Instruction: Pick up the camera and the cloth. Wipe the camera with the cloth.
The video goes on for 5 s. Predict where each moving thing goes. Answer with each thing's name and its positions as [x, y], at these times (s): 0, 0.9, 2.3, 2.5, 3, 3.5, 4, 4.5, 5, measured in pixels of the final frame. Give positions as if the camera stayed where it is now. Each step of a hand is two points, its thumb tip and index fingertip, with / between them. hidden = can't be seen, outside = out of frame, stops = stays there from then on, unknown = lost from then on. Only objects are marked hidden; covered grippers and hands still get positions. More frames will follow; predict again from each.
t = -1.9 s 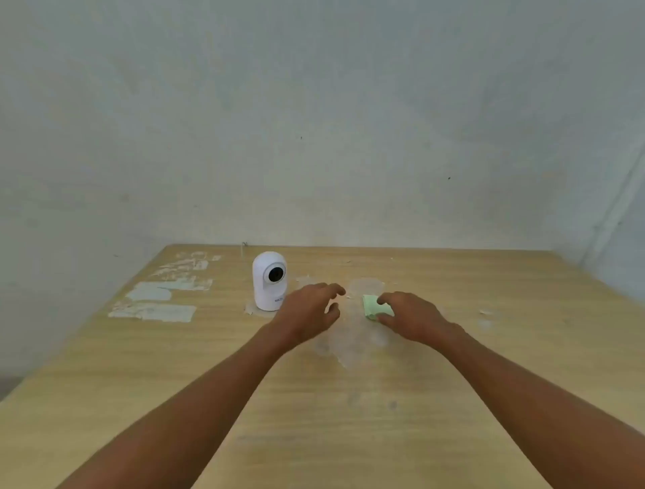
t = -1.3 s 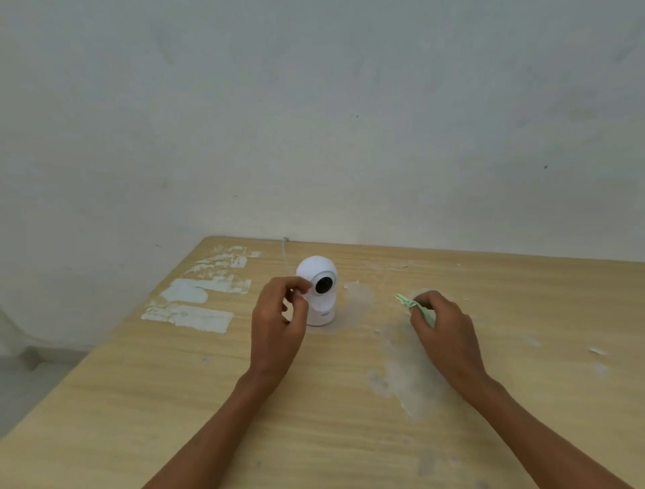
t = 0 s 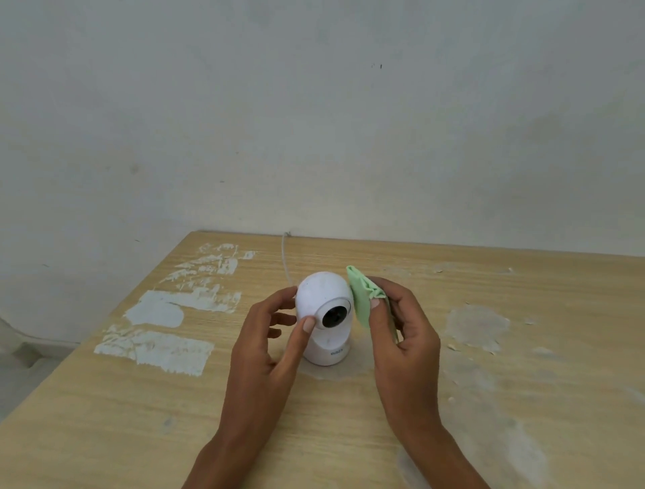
light green cloth: [365, 294] [358, 310] [359, 312] [356, 330] [351, 289] [345, 294] [315, 286] [336, 301] [313, 286]
left hand: [306, 321]/[298, 291] [310, 322]/[300, 293] [308, 319]/[297, 290] [308, 318]/[297, 291] [307, 317]/[298, 290] [308, 317]/[298, 290] [307, 316]/[298, 288] [337, 297]/[348, 269] [310, 302]/[313, 276]
right hand: [378, 301]/[368, 278] [360, 318]/[353, 284] [365, 321]/[363, 282] [359, 332]/[350, 296] [361, 308]/[348, 268] [354, 324]/[344, 267] [328, 318]/[315, 267] [357, 294]/[355, 243] [376, 312]/[354, 279]

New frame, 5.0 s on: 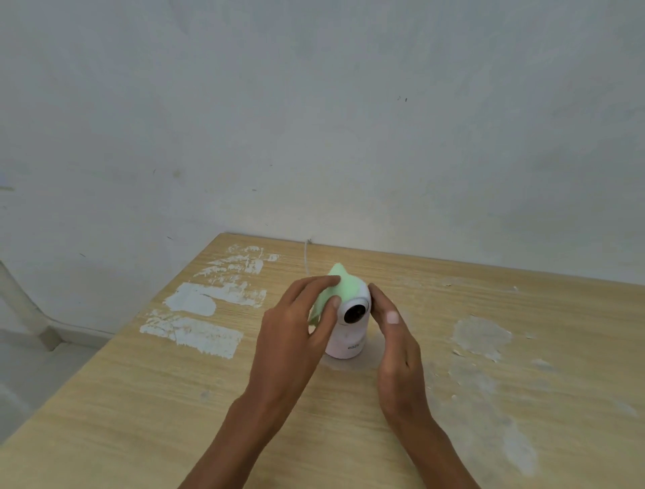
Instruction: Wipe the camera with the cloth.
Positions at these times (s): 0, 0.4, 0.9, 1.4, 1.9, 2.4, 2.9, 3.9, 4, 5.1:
light green cloth: [339, 285] [343, 281] [321, 310] [346, 274] [326, 298] [322, 328] [317, 330] [352, 372] [348, 375] [366, 338]
left hand: [335, 299]/[339, 277] [348, 321]/[338, 274] [340, 323]/[324, 282] [331, 279]/[347, 265] [362, 343]/[329, 293] [369, 356]/[323, 313] [364, 358]/[331, 309] [336, 361]/[348, 353] [338, 361]/[348, 352] [331, 342]/[326, 293]
right hand: [392, 312]/[373, 283] [389, 314]/[370, 286] [390, 314]/[371, 286] [389, 314]/[371, 286] [388, 314]/[369, 286] [387, 315]/[370, 286] [387, 314]/[370, 287] [372, 345]/[363, 325] [351, 363]/[354, 336] [368, 339]/[366, 326]

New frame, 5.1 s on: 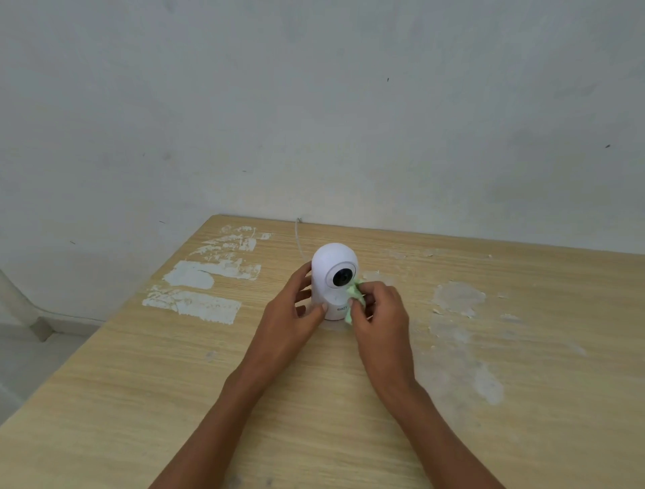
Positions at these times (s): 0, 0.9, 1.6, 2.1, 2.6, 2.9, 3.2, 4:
light green cloth: [355, 298] [344, 304] [346, 302] [356, 281] [362, 274] [362, 271] [341, 273] [331, 290]
left hand: [324, 303]/[317, 260] [310, 302]/[313, 265] [331, 296]/[319, 262] stops
right hand: [357, 299]/[355, 288] [343, 302]/[343, 291] [348, 305]/[344, 296] [360, 280]/[357, 269] [363, 279]/[358, 265] [366, 279]/[358, 263] [349, 284]/[342, 266] [339, 300]/[333, 277]

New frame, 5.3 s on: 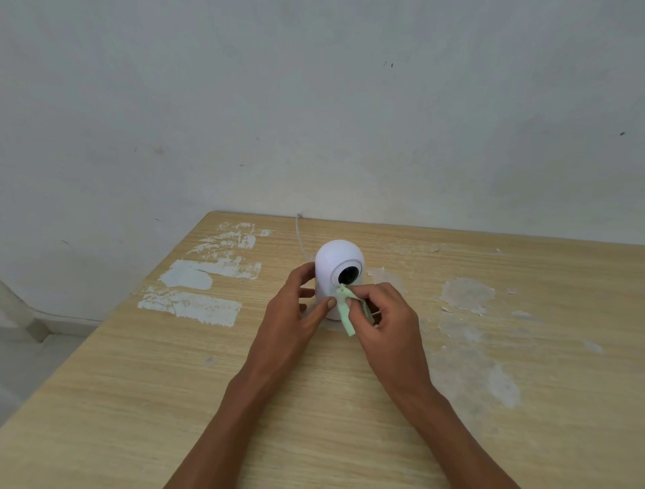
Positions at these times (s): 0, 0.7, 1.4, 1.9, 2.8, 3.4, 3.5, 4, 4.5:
light green cloth: [347, 307] [350, 316] [361, 323] [366, 312] [359, 284] [347, 285] [352, 302] [363, 285] [349, 284]
left hand: [333, 297]/[319, 261] [347, 310]/[348, 299] [350, 310]/[355, 303] [343, 303]/[352, 303] [330, 292]/[317, 262] stops
right hand: [352, 301]/[346, 291] [373, 316]/[372, 306] [371, 311]/[366, 297] [363, 316]/[360, 308] [361, 287]/[358, 279] [347, 294]/[346, 288] [351, 300]/[348, 295] [364, 285]/[362, 279] [346, 286]/[344, 277]

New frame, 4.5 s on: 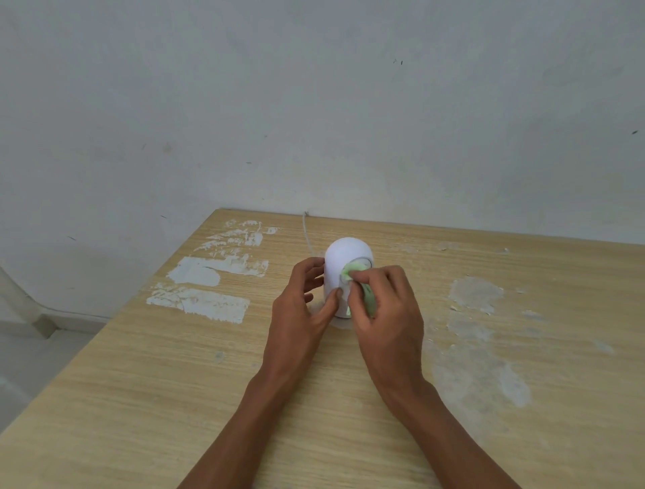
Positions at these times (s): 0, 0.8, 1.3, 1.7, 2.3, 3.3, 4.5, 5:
light green cloth: [359, 281] [356, 303] [366, 305] [370, 302] [348, 313] [316, 282] [353, 322] [392, 301]
left hand: [339, 291]/[326, 260] [339, 293]/[325, 261] [339, 293]/[325, 260] [339, 293]/[324, 260] [312, 280]/[314, 273] [314, 283]/[317, 267] [333, 319]/[349, 313] [324, 286]/[335, 276]
right hand: [356, 284]/[354, 274] [352, 299]/[348, 291] [371, 289]/[367, 285] [371, 293]/[368, 289] [352, 298]/[355, 288] [374, 291]/[372, 251] [375, 292]/[370, 270] [394, 298]/[388, 282]

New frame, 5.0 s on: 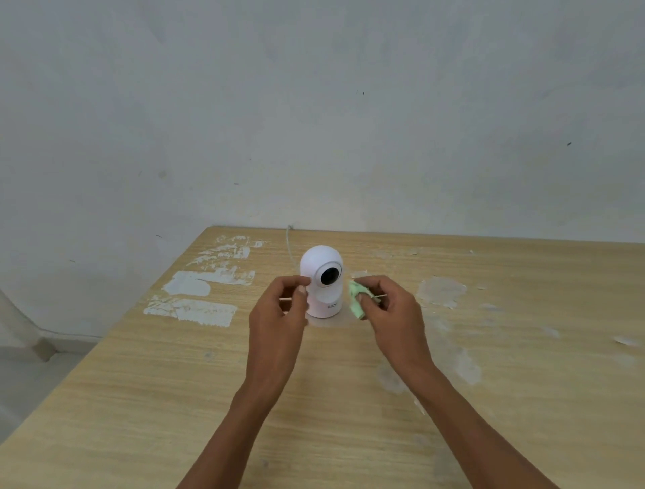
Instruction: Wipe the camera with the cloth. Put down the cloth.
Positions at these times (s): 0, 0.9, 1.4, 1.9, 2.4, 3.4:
light green cloth: [360, 298] [343, 303] [362, 302] [406, 311] [428, 316] [443, 315]
left hand: [298, 287]/[307, 278] [311, 279]/[311, 249] [351, 307]/[342, 292] [388, 318]/[392, 312] [423, 289]/[419, 287] [432, 321]/[441, 308]
right hand: [361, 296]/[355, 282] [352, 299]/[345, 299] [369, 300]/[359, 298] [414, 307]/[407, 308] [446, 305]/[441, 310] [454, 330]/[453, 313]

